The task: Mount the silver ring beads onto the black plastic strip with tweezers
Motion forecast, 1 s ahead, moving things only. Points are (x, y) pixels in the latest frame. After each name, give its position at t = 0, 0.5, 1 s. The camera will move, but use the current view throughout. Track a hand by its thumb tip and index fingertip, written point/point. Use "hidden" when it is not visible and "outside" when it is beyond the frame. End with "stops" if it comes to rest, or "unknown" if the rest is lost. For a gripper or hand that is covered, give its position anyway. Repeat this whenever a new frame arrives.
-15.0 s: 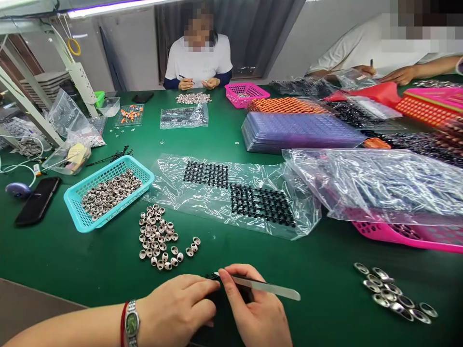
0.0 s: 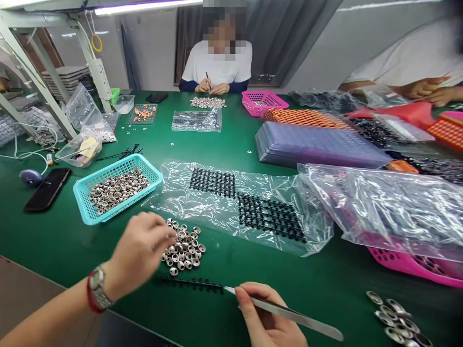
metal tweezers: hidden (265, 301) (250, 295)
black plastic strip: hidden (200, 282) (190, 279)
left hand: (163, 228)/(168, 229) (193, 260)/(196, 272) (199, 300)/(206, 313)

